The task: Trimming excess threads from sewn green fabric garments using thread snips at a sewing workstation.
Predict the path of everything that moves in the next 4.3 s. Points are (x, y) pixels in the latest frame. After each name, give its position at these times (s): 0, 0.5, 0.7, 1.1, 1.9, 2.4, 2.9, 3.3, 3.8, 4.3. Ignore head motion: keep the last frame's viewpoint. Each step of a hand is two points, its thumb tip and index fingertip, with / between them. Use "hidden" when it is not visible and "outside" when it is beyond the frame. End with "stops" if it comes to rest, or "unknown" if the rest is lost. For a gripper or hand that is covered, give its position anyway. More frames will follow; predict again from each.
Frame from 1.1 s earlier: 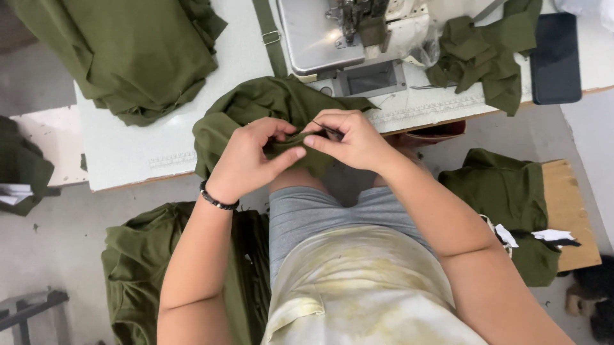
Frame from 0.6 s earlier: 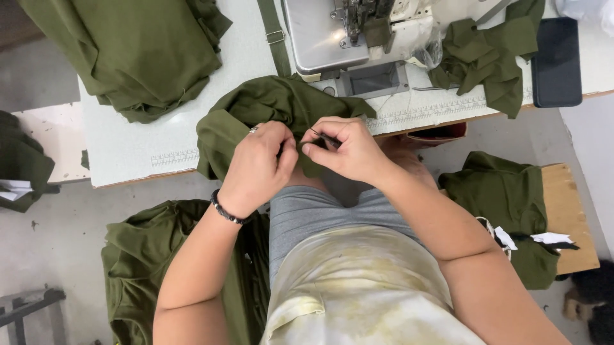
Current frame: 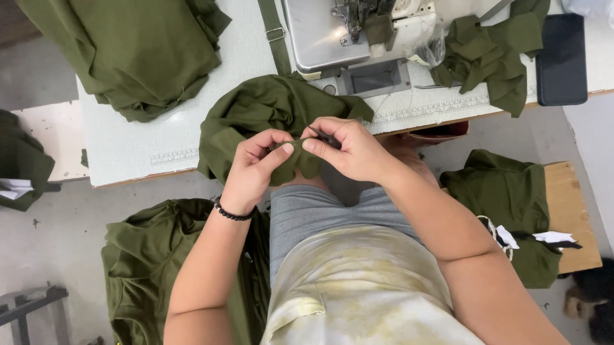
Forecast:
black thread snips: (325, 137) (324, 117) (327, 141) (321, 156) (323, 156) (324, 154) (323, 139) (337, 151) (336, 146) (319, 127)
left hand: (290, 146)/(295, 144) (288, 143)/(289, 139) (287, 144)/(289, 139) (286, 144)/(291, 140) (290, 146)/(296, 145) (295, 145)/(299, 144) (299, 145)/(301, 145) (301, 150)/(296, 152) (302, 150)/(301, 150) (285, 140)/(283, 135)
right hand: (304, 141)/(306, 145) (316, 122)/(304, 111) (325, 142)/(314, 134) (310, 157)/(301, 144) (311, 152)/(303, 147) (310, 150)/(306, 146) (316, 130)/(314, 145) (317, 157)/(317, 149) (320, 147)/(321, 151) (303, 135)/(307, 142)

